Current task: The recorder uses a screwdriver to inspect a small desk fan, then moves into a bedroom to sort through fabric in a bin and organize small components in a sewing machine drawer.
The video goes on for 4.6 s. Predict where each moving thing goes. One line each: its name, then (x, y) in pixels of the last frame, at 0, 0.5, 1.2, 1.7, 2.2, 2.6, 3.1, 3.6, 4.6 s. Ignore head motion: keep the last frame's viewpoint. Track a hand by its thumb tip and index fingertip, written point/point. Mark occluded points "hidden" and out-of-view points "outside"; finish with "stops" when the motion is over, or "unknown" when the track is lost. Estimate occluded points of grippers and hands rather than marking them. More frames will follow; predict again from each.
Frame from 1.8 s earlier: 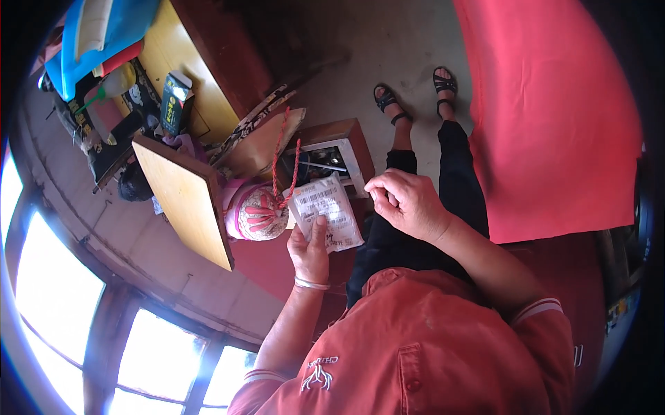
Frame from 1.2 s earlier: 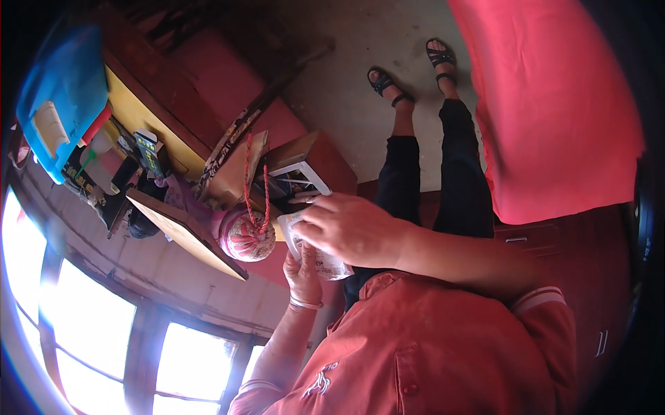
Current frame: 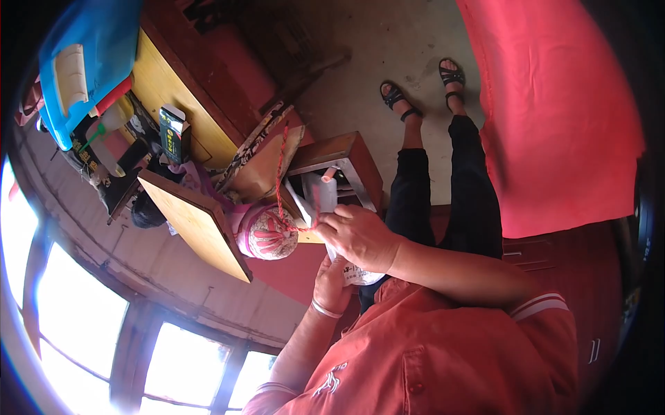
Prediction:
white packet with printed label: (357, 273) (349, 274) (374, 288) (380, 293) (369, 288) (389, 286) (372, 264) (365, 247) (366, 266)
small translucent white plastic bag: (320, 198) (333, 225) (355, 250) (372, 248) (376, 231) (362, 234) (389, 244) (394, 247) (405, 266)
left hand: (346, 257)/(350, 241) (320, 257)/(339, 238) (359, 268)/(366, 253) (371, 268)/(364, 240) (339, 277)/(354, 260) (376, 267)/(376, 265) (386, 278)/(381, 284) (396, 277)/(388, 268) (402, 294)/(396, 282)
right hand: (332, 241)/(323, 228) (350, 265)/(346, 255) (367, 255)/(364, 229) (373, 259)/(385, 246) (396, 209)/(408, 199) (391, 229)/(405, 187) (417, 253)/(433, 247) (434, 264)/(450, 260) (446, 276)/(467, 272)

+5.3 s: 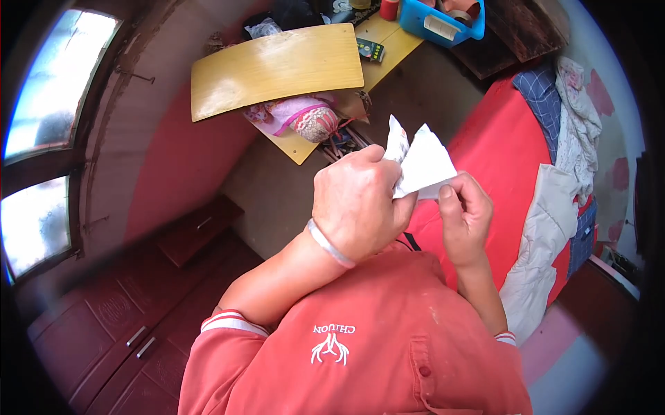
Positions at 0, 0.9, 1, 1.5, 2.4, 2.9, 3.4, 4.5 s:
white packet with printed label: (396, 143) (371, 119) (376, 121) (373, 138) (350, 226) (352, 227) (360, 218) (359, 213)
small translucent white plastic bag: (426, 165) (408, 138) (411, 141) (402, 152) (369, 200) (356, 200) (364, 215) (365, 209)
left hand: (407, 188)/(384, 190) (385, 161)/(365, 168) (388, 163)/(368, 169) (380, 173)/(367, 176) (368, 207)/(347, 213) (368, 212)/(346, 224) (343, 169)/(344, 153) (326, 178)/(333, 152)
right hand: (443, 186)/(445, 196) (432, 158)/(434, 170) (431, 159)/(434, 172) (432, 164)/(430, 161) (375, 210)/(378, 200) (343, 241)/(365, 208) (359, 234)/(370, 213) (368, 228)/(373, 208)

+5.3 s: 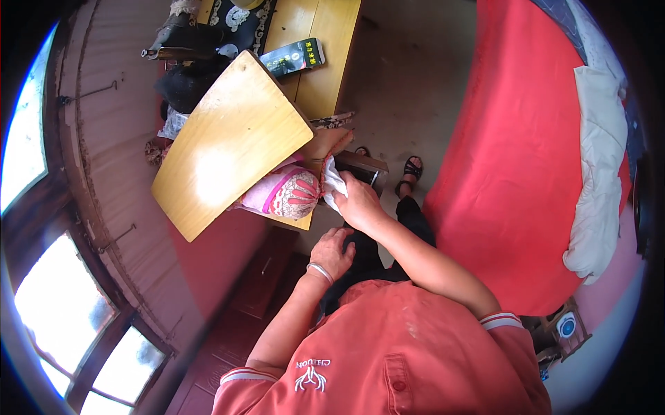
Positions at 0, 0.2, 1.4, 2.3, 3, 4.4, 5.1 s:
white packet with printed label: (332, 188) (341, 194) (365, 257) (334, 257) (347, 188) (354, 173) hidden
left hand: (352, 245)/(349, 232) (347, 246)/(345, 231) (347, 258)/(352, 237) (329, 268)/(326, 257) (352, 207)/(362, 234) (354, 226)/(357, 195) outside
right hand: (338, 194)/(342, 180) (349, 208)/(353, 190) (387, 262)/(377, 242) (360, 246)/(358, 228) (364, 190)/(372, 180) (370, 198)/(384, 187) (392, 174)/(390, 174)

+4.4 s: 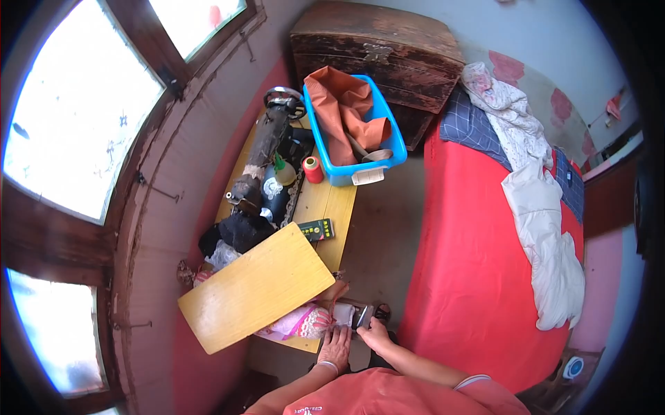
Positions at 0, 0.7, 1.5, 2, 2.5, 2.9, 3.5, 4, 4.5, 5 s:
orange fabric bag with straps: (345, 112) (345, 112) (244, 81) (251, 202) (262, 207) (271, 220) (323, 130) (335, 175) (384, 189) (384, 189)
blue plastic bin: (355, 130) (355, 130) (355, 130) (355, 130) (355, 130) (355, 130) (355, 130) (344, 142) (357, 137) (422, 136)
left hand: (348, 352)/(348, 329) (366, 199)/(343, 185) (256, 122)/(236, 107) (266, 224)/(250, 220) (263, 231)/(257, 222) (279, 239)/(272, 231) (334, 129)/(325, 111) (350, 169)/(334, 163) (386, 199)/(369, 195) (412, 276)/(409, 273)
right hand: (359, 330)/(368, 322) (374, 309)/(372, 311) (416, 156)/(412, 158) (377, 171)/(374, 173) (375, 119)/(374, 119) (368, 125)/(375, 123) (387, 125)/(388, 127) (390, 141)/(387, 155) (395, 137)/(395, 136) (446, 142)/(447, 145)

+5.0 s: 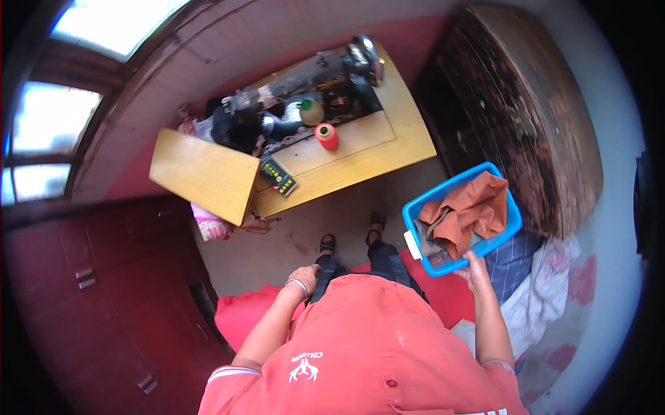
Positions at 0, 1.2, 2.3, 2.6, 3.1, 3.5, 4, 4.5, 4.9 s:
blue plastic bin: (461, 220) (382, 200) (394, 205) stops
long wooden tilt-out drawer: hidden (262, 116) (315, 129) (332, 144) (344, 158) (360, 186) stops
small red and white packet: hidden hidden hidden hidden (332, 198) (332, 198) (294, 200) (310, 199) (324, 199)
left hand: (313, 279)/(317, 274) (296, 271)/(290, 247) (291, 263)/(293, 241) stops
right hand: (465, 252)/(464, 253) (371, 221)/(375, 221) (358, 173)/(342, 166) (340, 179)/(350, 169) (348, 186)/(338, 168) (320, 215)/(330, 206) (283, 229)/(288, 213) (304, 222)/(315, 202) (311, 219)/(320, 203)

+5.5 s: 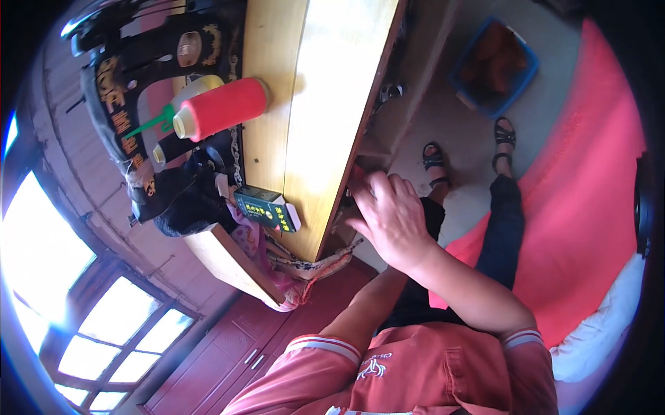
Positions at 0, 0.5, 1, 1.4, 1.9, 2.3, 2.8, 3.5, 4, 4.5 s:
small white piece: hidden hidden hidden hidden (414, 205) (411, 220) (436, 237) (455, 238) (438, 243) (432, 254)
metal bobbin case: hidden hidden hidden hidden hidden (377, 208) (406, 224) (429, 225) (407, 231) (403, 240)
metal bobbin case: hidden hidden hidden hidden hidden hidden hidden hidden (379, 223) (388, 240)
left hand: (423, 246)/(407, 228) (377, 227)/(378, 217) (354, 192)/(360, 191) (351, 190)/(360, 192) (359, 191)/(364, 192) (373, 209)/(384, 204) (365, 214)/(370, 208) (349, 193)/(351, 198) (368, 225)/(376, 209) (377, 238)/(393, 226)
right hand: (360, 218)/(358, 192) (367, 196)/(364, 184) (371, 194)/(367, 181) (371, 197)/(368, 187) (397, 200)/(396, 186) (391, 221)/(384, 202) (410, 234)/(411, 214) (431, 238)/(437, 217) (412, 244)/(411, 221) (409, 251)/(404, 227)

